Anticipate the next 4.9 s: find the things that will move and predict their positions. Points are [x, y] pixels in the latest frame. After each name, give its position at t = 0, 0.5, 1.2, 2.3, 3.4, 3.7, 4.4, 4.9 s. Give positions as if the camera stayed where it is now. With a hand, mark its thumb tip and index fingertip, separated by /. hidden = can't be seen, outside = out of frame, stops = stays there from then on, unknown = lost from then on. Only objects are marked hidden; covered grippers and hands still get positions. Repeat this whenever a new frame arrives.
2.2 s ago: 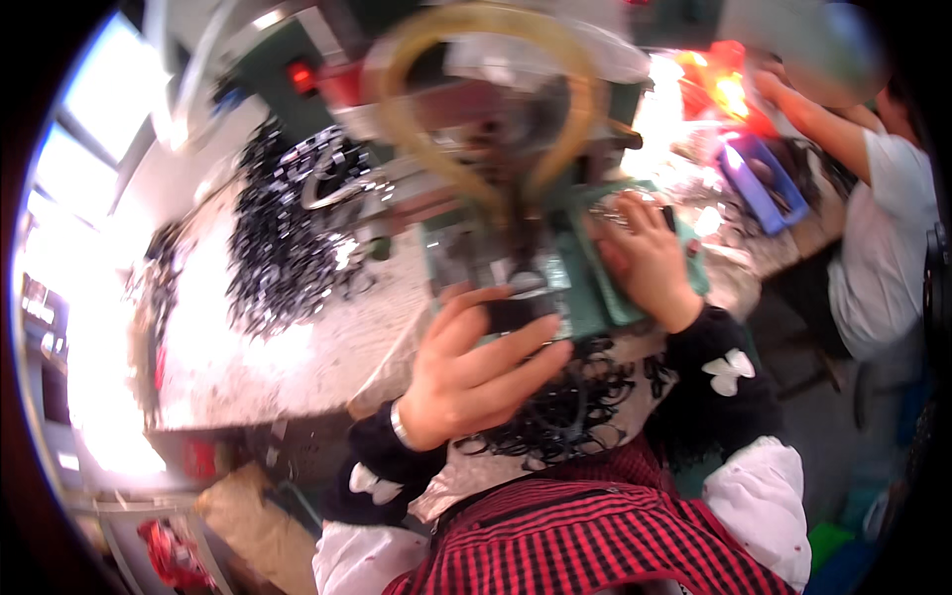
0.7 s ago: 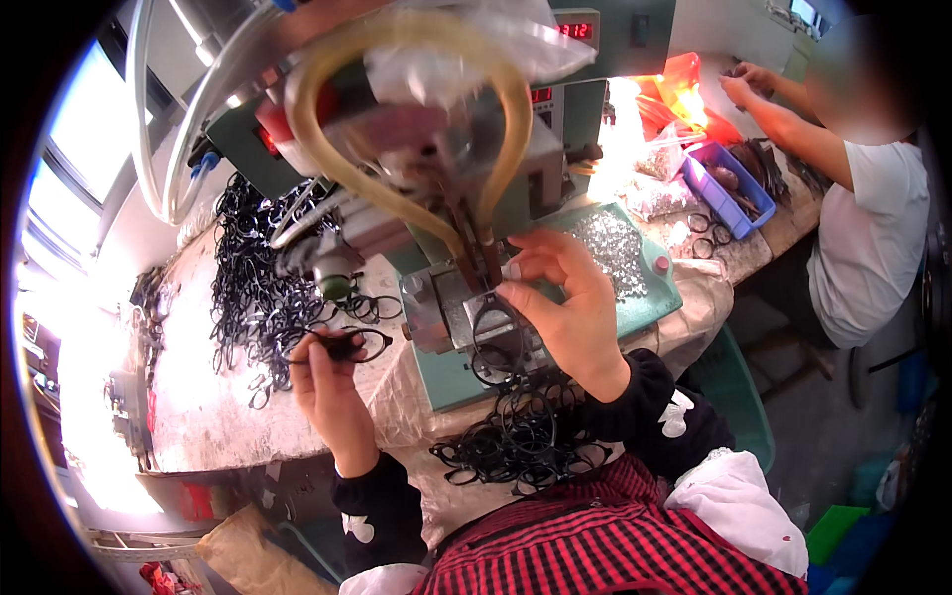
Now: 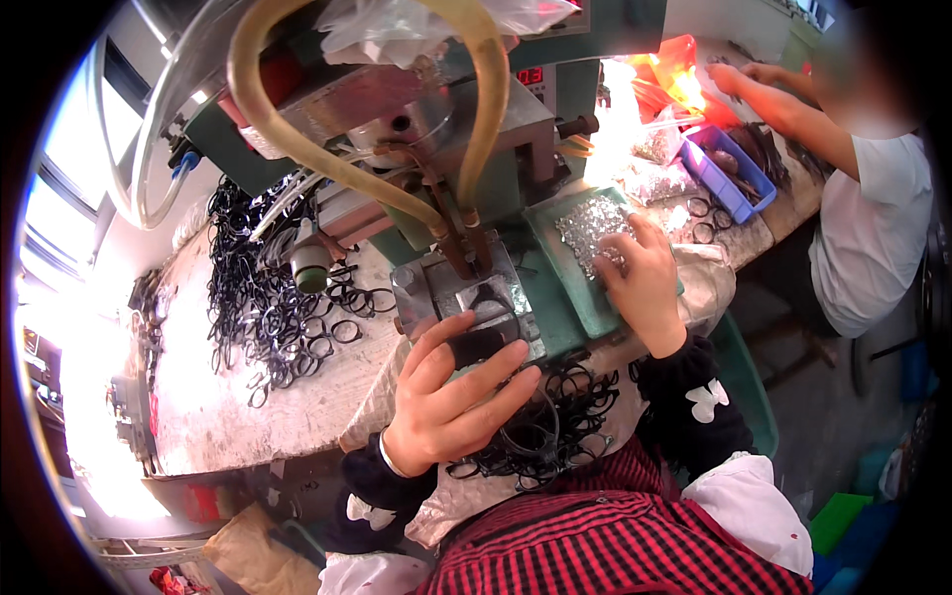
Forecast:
black eyeglass frame: [509, 372] [533, 354] [533, 354] hidden hidden hidden hidden hidden
black eyeglass frame: hidden hidden [252, 340] [513, 377] [510, 370] [510, 370] [510, 370] hidden
black eyeglass frame: hidden hidden hidden hidden [343, 316] [349, 343] [290, 368] [508, 372]
left hand: [507, 385]/[531, 374] [407, 415]/[394, 402] [280, 335]/[280, 351] [514, 350]/[536, 379] [329, 311]/[328, 314] [330, 323]/[334, 325] [274, 358]/[285, 324] [506, 380]/[523, 377]
right hand: [604, 259]/[609, 245] [598, 239]/[596, 232] [652, 289]/[651, 279] [607, 261]/[611, 246] [597, 249]/[596, 241] [651, 283]/[652, 275] [486, 281]/[497, 224] [605, 258]/[609, 249]

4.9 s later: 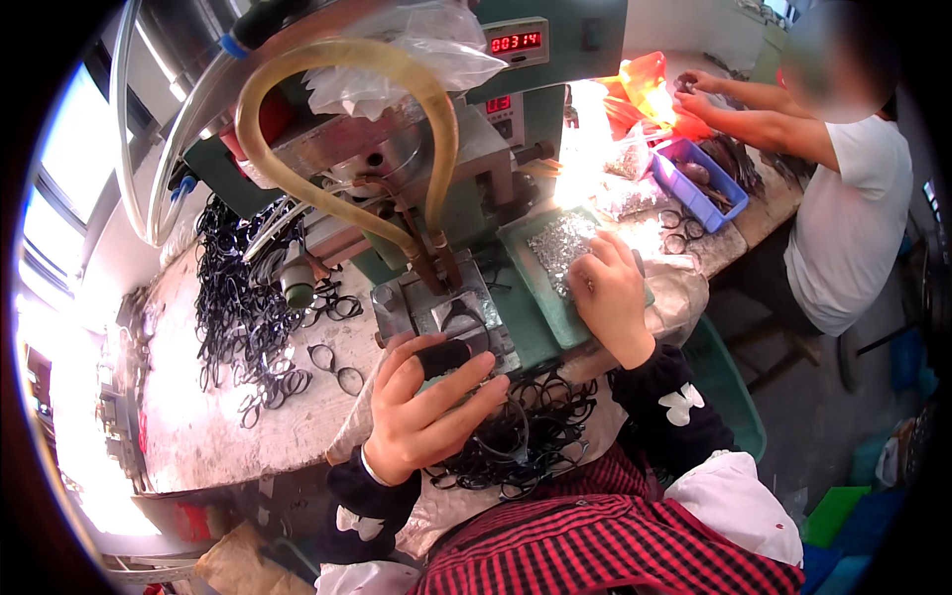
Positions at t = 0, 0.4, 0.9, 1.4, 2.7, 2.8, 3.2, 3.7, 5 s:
black eyeglass frame: [336, 369] [336, 369] [336, 369] [279, 390] [482, 382] [483, 386] [510, 368] [510, 368] hidden
black eyeglass frame: hidden hidden hidden hidden hidden hidden hidden [340, 316] [481, 409]
left hand: [481, 389]/[495, 384] [482, 385]/[500, 378] [306, 364]/[296, 364] [243, 385]/[248, 384] [478, 387]/[495, 381] [477, 388]/[495, 382] [310, 385]/[304, 376] [348, 335]/[348, 326] [475, 373]/[497, 404]
right hand: [576, 271]/[580, 263] [550, 254]/[551, 251] [596, 248]/[594, 239] [608, 298]/[608, 288] [572, 259]/[576, 254] [559, 269]/[558, 261] [593, 257]/[589, 249] [637, 294]/[636, 286] [570, 275]/[575, 261]

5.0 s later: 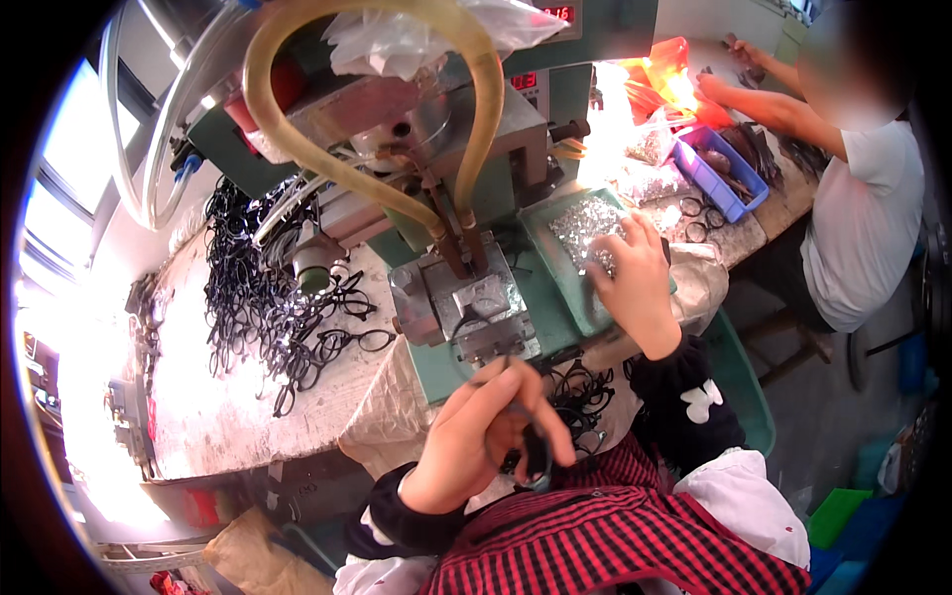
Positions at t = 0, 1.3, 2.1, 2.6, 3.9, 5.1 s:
black eyeglass frame: [503, 399] [499, 370] [499, 370] hidden hidden hidden
black eyeglass frame: hidden [345, 316] [280, 384] [502, 380] [477, 371] hidden
left hand: [500, 362]/[521, 395] [341, 324]/[345, 312] [266, 377]/[266, 334] [494, 395]/[512, 381] [263, 377]/[257, 376] [478, 343]/[523, 368]
right hand: [593, 262]/[598, 247] [599, 263]/[596, 253] [487, 283]/[493, 231] [601, 262]/[606, 247] [630, 283]/[633, 272] [597, 262]/[600, 248]

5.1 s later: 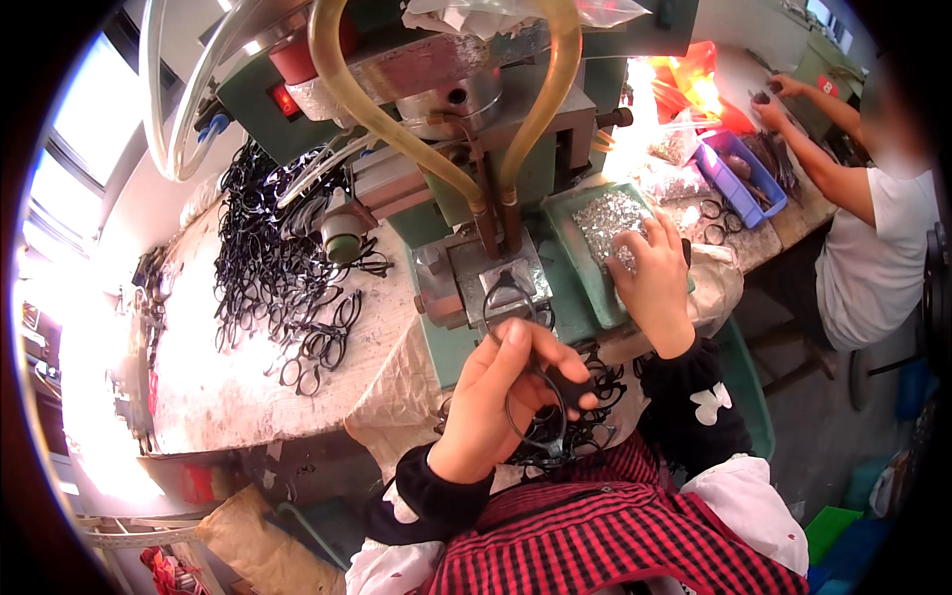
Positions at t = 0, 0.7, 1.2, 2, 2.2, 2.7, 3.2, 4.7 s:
black eyeglass frame: hidden hidden hidden [265, 296] [249, 356] [526, 359] [528, 355] hidden
left hand: [503, 328]/[547, 356] [449, 382]/[469, 350] [287, 364]/[283, 361] [280, 300]/[274, 308] [252, 340]/[278, 327] [529, 329]/[555, 351] [501, 373]/[521, 390] [265, 288]/[305, 278]
right hand: [618, 255]/[621, 242] [638, 235]/[636, 223] [614, 235]/[611, 222] [518, 264]/[526, 219] [506, 277]/[515, 214] [620, 244]/[626, 239] [600, 228]/[600, 219] [513, 270]/[519, 213]

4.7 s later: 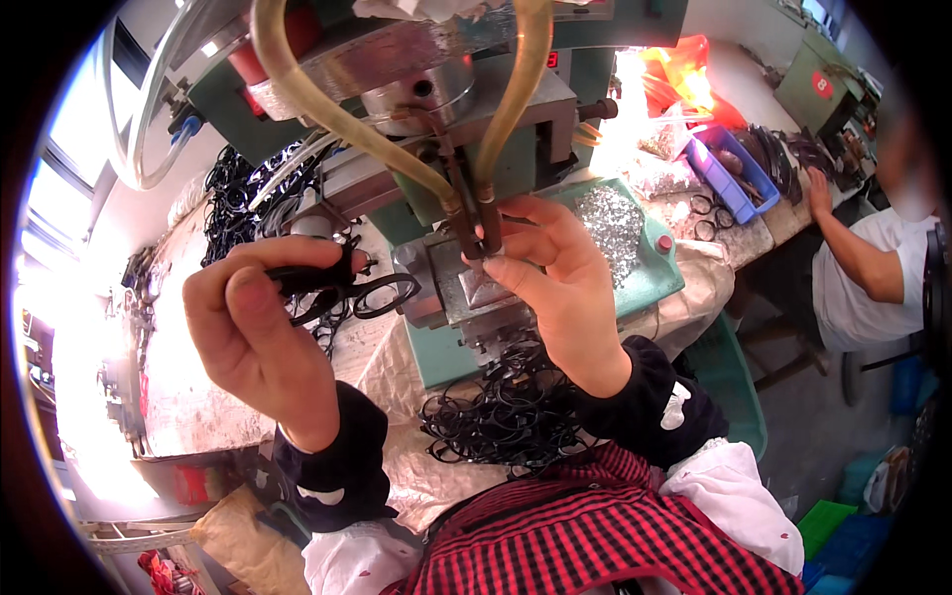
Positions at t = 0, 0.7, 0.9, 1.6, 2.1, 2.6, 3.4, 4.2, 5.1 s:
black eyeglass frame: [339, 292] [339, 269] [347, 316] [389, 423] [354, 328] [507, 361] [512, 355] [512, 355] hidden
black eyeglass frame: hidden hidden hidden hidden hidden hidden hidden [249, 316] [508, 357]
left hand: [232, 294]/[276, 282] [246, 310]/[288, 276] [292, 344]/[316, 314] [395, 473]/[404, 444] [362, 351]/[354, 348] [567, 446]/[515, 421] [270, 347]/[260, 343] [232, 299]/[251, 303] [580, 424]/[536, 413]
right hand: [494, 268]/[501, 209] [585, 236]/[590, 221] [588, 228]/[596, 224] [491, 265]/[497, 224] [506, 296]/[509, 212] [583, 244]/[585, 225] [559, 244]/[562, 231] [507, 260]/[521, 200] [607, 233]/[613, 234]

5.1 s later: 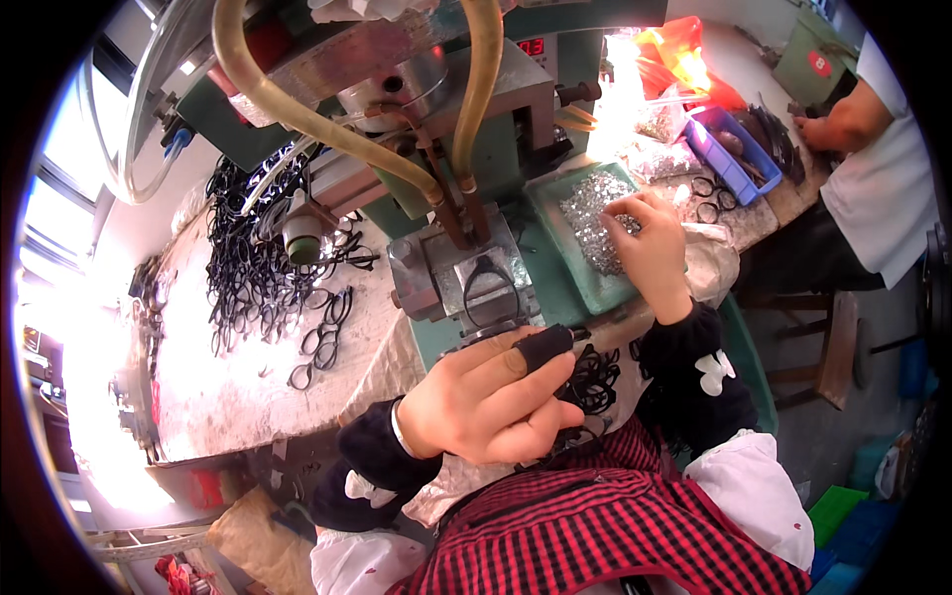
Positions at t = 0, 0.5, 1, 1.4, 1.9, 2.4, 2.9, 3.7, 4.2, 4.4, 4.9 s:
black eyeglass frame: hidden hidden [481, 402] [497, 378] [458, 400] [511, 349] [511, 346] [511, 346] hidden hidden hidden
black eyeglass frame: [312, 364] [312, 364] [312, 364] [312, 364] [312, 364] [312, 364] [312, 364] [297, 364] [271, 352] [398, 367] [527, 345]
left hand: [583, 412]/[537, 401] [451, 432]/[389, 406] [512, 389]/[494, 384] [472, 370]/[534, 375] [456, 420]/[484, 408] [506, 359]/[528, 352] [230, 407]/[202, 400] [301, 383]/[292, 357] [273, 360]/[277, 352] [413, 391]/[427, 374] [503, 364]/[533, 342]
right hand: [608, 219]/[615, 221] [638, 221]/[639, 213] [604, 226]/[601, 215] [535, 256]/[532, 218] [485, 265]/[497, 190] [607, 232]/[608, 220] [622, 230]/[618, 220] [538, 259]/[535, 238] [485, 256]/[491, 202] [535, 255]/[527, 215] [607, 219]/[606, 214]

